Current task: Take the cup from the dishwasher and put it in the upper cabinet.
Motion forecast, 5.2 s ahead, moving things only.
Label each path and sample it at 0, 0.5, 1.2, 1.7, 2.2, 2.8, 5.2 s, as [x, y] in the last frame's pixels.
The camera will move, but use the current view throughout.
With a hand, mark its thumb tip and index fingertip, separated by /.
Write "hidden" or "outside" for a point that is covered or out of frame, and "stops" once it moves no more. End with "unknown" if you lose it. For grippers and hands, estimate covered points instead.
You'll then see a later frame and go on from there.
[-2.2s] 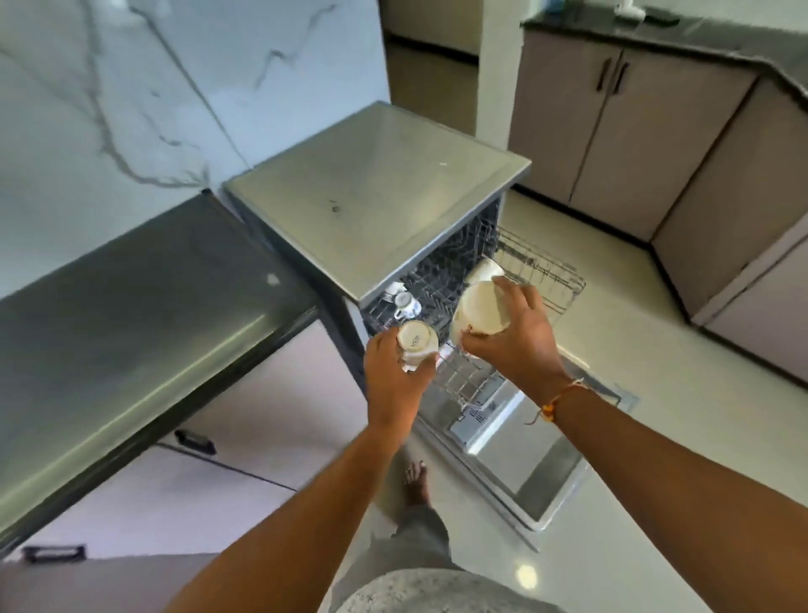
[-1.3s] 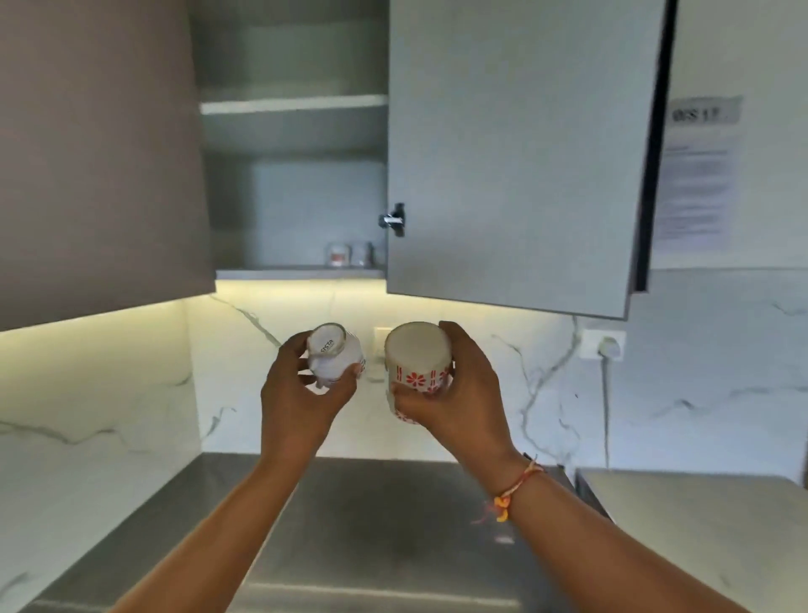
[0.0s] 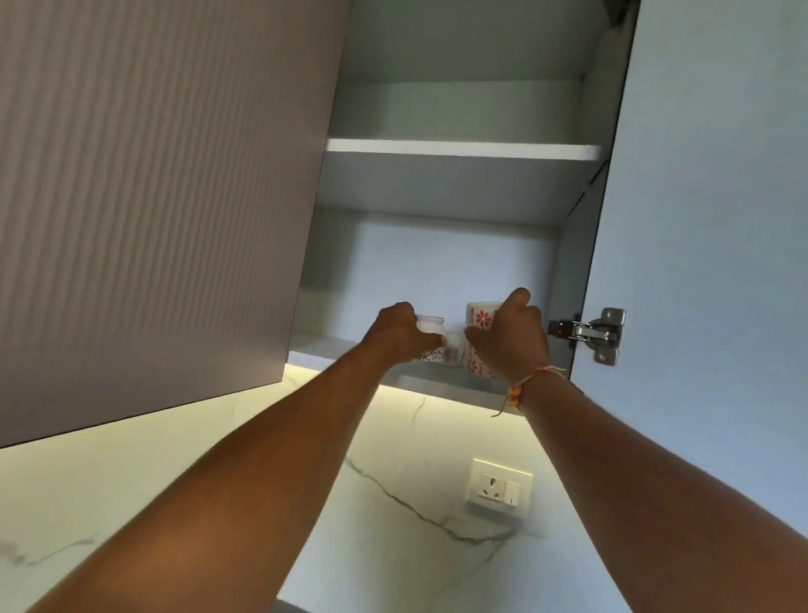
small white patterned teacup: [431, 339] [440, 351] [448, 352] [455, 352] [450, 351] [464, 358] [464, 358]
mug with red flowers: [484, 336] [504, 353] [517, 350] [513, 349] [513, 347] [536, 362] [536, 362]
left hand: [448, 340]/[417, 325] [450, 351]/[425, 338] [438, 357]/[440, 358] [453, 366]/[449, 366] [451, 373]/[444, 366] [478, 499]/[480, 475] unknown
right hand: [471, 328]/[505, 302] [493, 338]/[524, 324] [524, 361]/[523, 357] [508, 376]/[511, 370] [500, 364]/[508, 366] [514, 502]/[517, 491] unknown

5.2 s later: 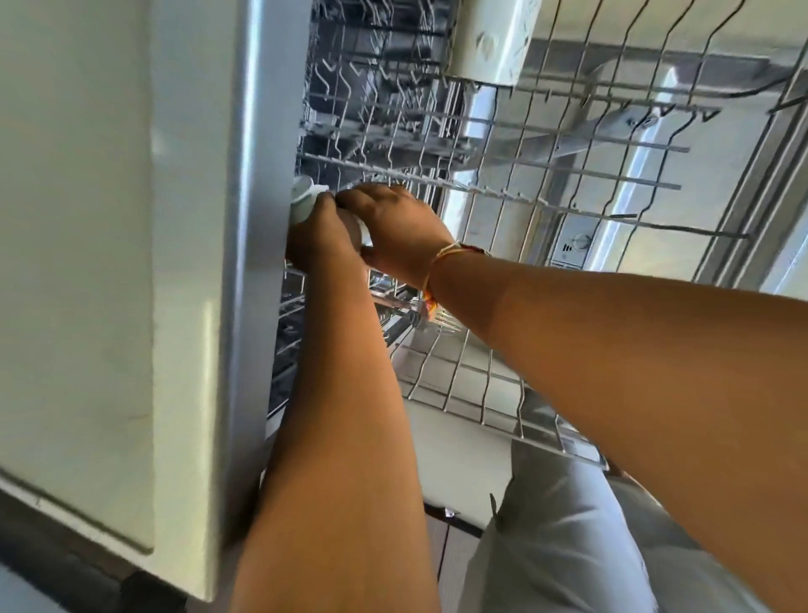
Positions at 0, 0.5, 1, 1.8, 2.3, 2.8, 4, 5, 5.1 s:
small white patterned teacup: hidden [310, 203] outside hidden hidden hidden hidden hidden hidden
small white cup with handle: [353, 229] [361, 233] outside hidden hidden hidden hidden hidden hidden
right hand: [356, 245]/[336, 192] [377, 255]/[362, 188] [776, 595]/outside unknown

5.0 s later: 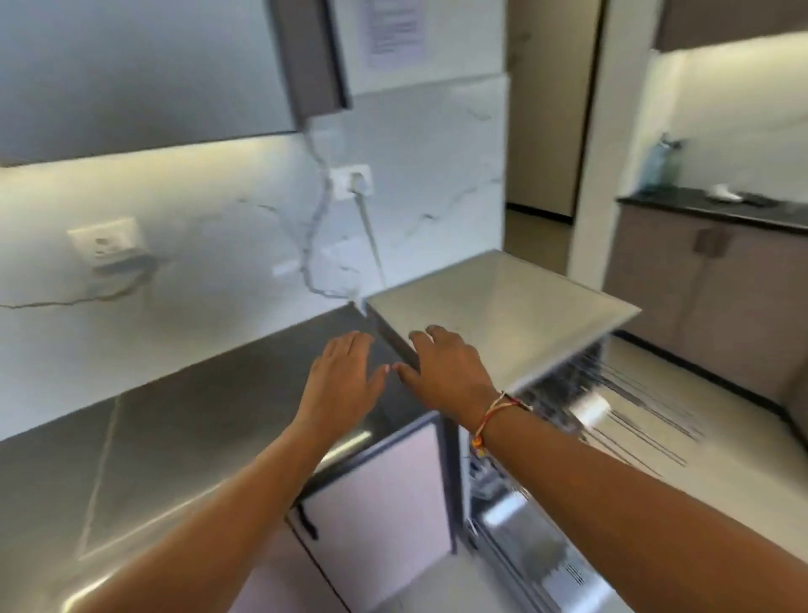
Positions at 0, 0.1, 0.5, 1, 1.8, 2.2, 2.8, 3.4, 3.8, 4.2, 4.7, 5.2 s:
cream mug with lattice pattern: [588, 408] [588, 408] [588, 408] [588, 408] [601, 411] [610, 397] [597, 377] [216, 338] outside outside outside outside
left hand: [384, 369]/[369, 343] [467, 414]/[452, 385] [605, 513]/[585, 483] [624, 440]/[600, 422] [612, 423]/[586, 403] [624, 411]/[599, 393] [629, 397]/[590, 365] [264, 361]/[189, 323] outside outside outside outside
right hand: [396, 366]/[415, 339] [477, 407]/[495, 382] [629, 503]/[651, 481] [634, 441]/[656, 436] [617, 428]/[639, 424] [629, 408]/[648, 404] [613, 372]/[621, 356] [246, 318]/[247, 272] outside outside [22, 178]/outside [57, 187]/[30, 130]

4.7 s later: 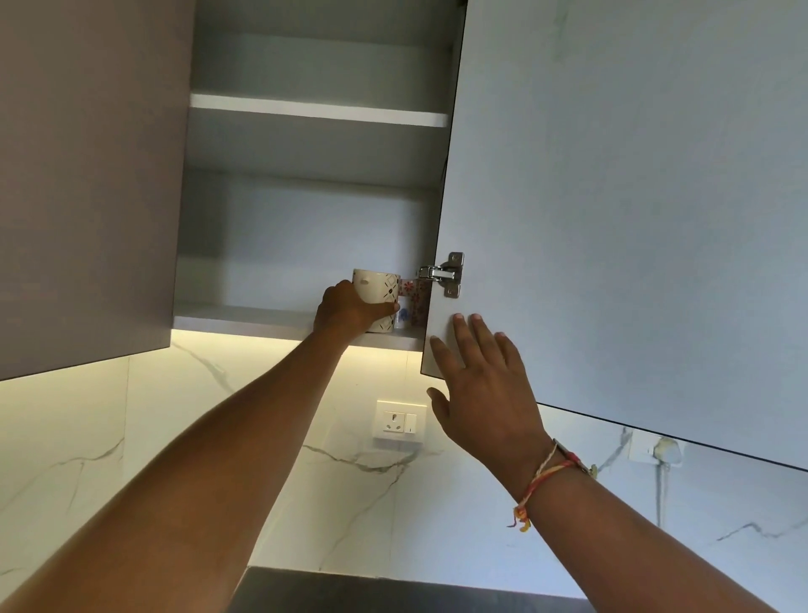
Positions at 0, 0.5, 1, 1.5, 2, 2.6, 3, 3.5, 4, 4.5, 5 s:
brown cabinet door: [631, 221] [631, 221] [657, 205] [718, 156] outside [332, 91] [317, 145] [337, 183] [356, 159] stops
left hand: [398, 302]/[358, 291] [397, 307]/[355, 297] [534, 372]/[521, 312] outside outside/[726, 440] [82, 449]/[65, 350] [121, 409]/[153, 339] [190, 372]/[201, 326] [210, 384]/[179, 340] unknown
right hand: [434, 393]/[441, 342] [458, 411]/[465, 357] [626, 419]/[647, 351] outside outside/[725, 489] [243, 445]/[239, 359] [258, 424]/[252, 354] [287, 418]/[288, 356] [253, 392]/[278, 333] unknown

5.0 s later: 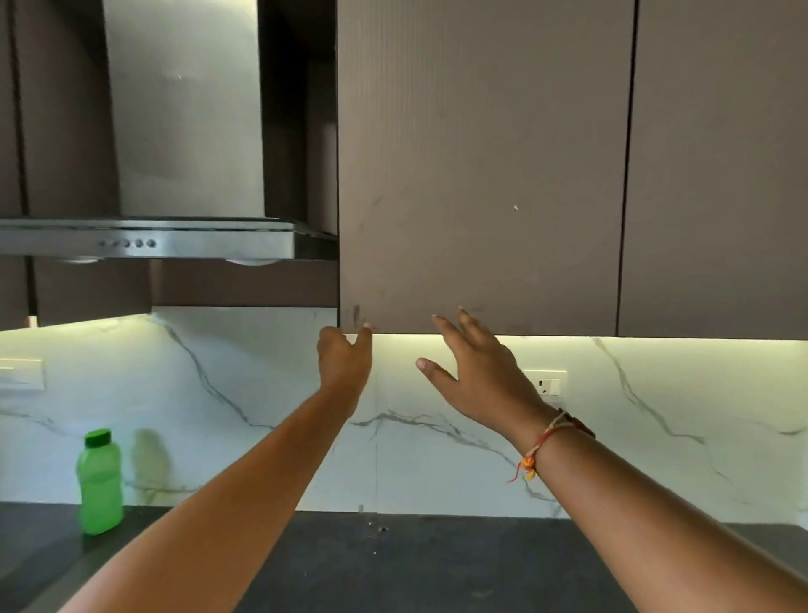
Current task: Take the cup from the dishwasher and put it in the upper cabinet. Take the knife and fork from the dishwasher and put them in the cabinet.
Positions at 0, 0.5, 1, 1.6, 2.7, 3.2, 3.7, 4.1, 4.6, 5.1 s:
brown cabinet door: [484, 164] [455, 164] [407, 186] [582, 189] outside [750, 259] hidden hidden hidden hidden
left hand: [365, 324]/[345, 329] [339, 321]/[347, 318] [302, 334]/[343, 336] [523, 385]/[555, 356] outside outside unknown
right hand: [421, 356]/[438, 312] [358, 338]/[379, 301] [308, 351]/[329, 296] [551, 414]/[598, 338] outside outside unknown

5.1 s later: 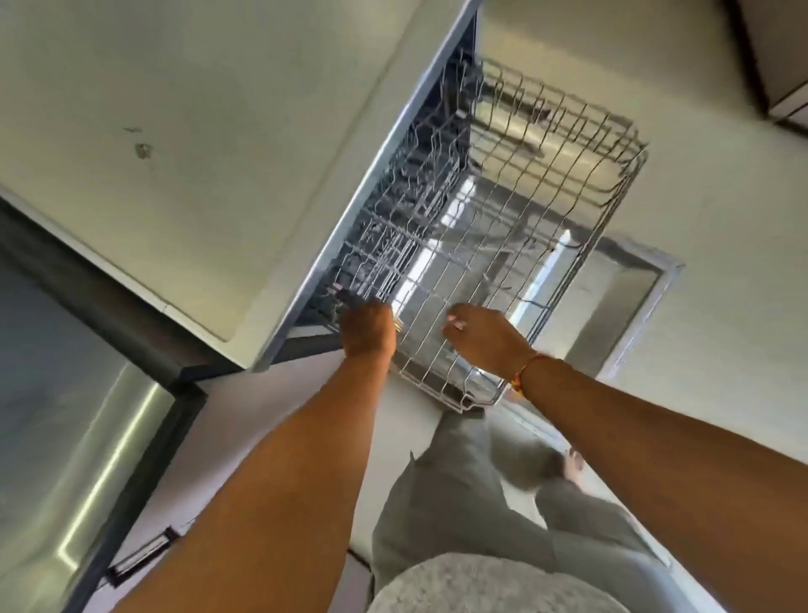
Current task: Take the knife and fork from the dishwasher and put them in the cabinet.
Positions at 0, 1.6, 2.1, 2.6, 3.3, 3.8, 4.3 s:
metal knife: hidden [381, 284] [392, 287] [402, 292] [402, 295] [404, 301] [408, 294]
metal fork: hidden hidden [385, 314] [385, 314] [350, 287] [352, 279] [354, 271]
left hand: [375, 316]/[370, 320] [356, 279]/[353, 262] unknown
right hand: [447, 324]/[448, 322] [402, 305]/[398, 309] [420, 312]/[410, 314] [425, 316]/[418, 316] [421, 320]/[415, 320] [425, 325]/[420, 323] [428, 317]/[421, 317]

